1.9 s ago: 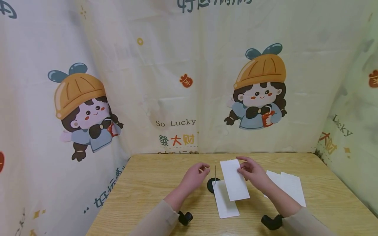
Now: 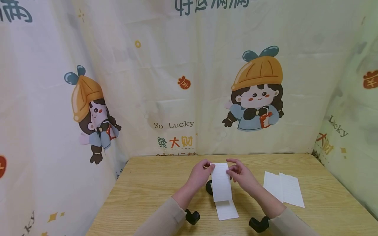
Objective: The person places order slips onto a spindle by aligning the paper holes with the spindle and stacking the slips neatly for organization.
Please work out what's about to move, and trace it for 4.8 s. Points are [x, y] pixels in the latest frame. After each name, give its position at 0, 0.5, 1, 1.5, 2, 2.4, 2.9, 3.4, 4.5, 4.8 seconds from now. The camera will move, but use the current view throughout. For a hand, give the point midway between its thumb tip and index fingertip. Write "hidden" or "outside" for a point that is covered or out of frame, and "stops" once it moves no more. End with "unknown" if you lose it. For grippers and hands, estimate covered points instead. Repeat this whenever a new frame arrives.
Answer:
white order slip: [221, 182] [222, 181] [223, 183] [223, 187] [223, 193] [224, 196] [225, 200] stops
left hand: [215, 168] [214, 167] [213, 167] [213, 172] [213, 177] [213, 182] [213, 186] [213, 188] stops
right hand: [227, 167] [227, 166] [227, 167] [227, 171] [226, 179] [226, 182] [226, 187] [225, 189] [233, 187] [242, 184]

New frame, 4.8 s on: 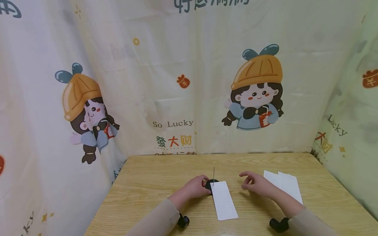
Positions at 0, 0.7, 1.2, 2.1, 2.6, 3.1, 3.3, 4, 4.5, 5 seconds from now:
white order slip: [291, 187] [291, 187] [290, 190] [291, 189] [291, 191] [289, 189] [287, 188] [273, 185] [255, 185] [241, 186]
right hand: [242, 184] [278, 182] [289, 180] [292, 182] [292, 185] [294, 180] [294, 178] [279, 171] [258, 171] [244, 171]

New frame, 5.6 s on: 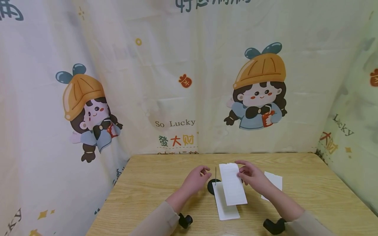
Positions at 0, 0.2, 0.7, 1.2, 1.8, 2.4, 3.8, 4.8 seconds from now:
white order slip: [233, 184] [230, 184] [226, 184] [225, 183] [225, 183] [226, 184] [225, 194] [227, 199]
left hand: [212, 174] [212, 169] [216, 168] [217, 168] [216, 168] [216, 169] [215, 181] [215, 186]
right hand: [237, 170] [234, 170] [230, 170] [230, 169] [230, 168] [230, 169] [228, 180] [228, 185]

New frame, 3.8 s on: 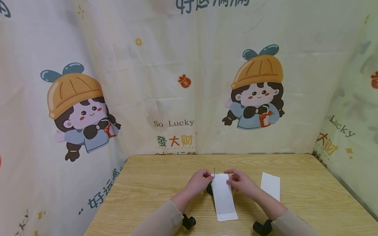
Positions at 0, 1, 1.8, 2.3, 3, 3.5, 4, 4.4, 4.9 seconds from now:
left hand: [213, 180] [213, 185] [211, 185] [211, 188] stops
right hand: [226, 179] [226, 185] [228, 185] [238, 184] [270, 179] [278, 180] stops

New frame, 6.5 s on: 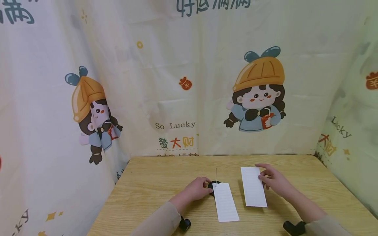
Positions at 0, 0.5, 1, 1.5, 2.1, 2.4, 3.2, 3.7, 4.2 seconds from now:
white order slip: [253, 187] [243, 186] [233, 183] [226, 184] [225, 184] [225, 185] [225, 185] [226, 190] hidden
left hand: [212, 189] [211, 184] [212, 172] [216, 169] [217, 170] [217, 170] [215, 169] [214, 175] unknown
right hand: [258, 172] [247, 171] [238, 169] [230, 169] [229, 169] [229, 169] [228, 169] [228, 174] unknown

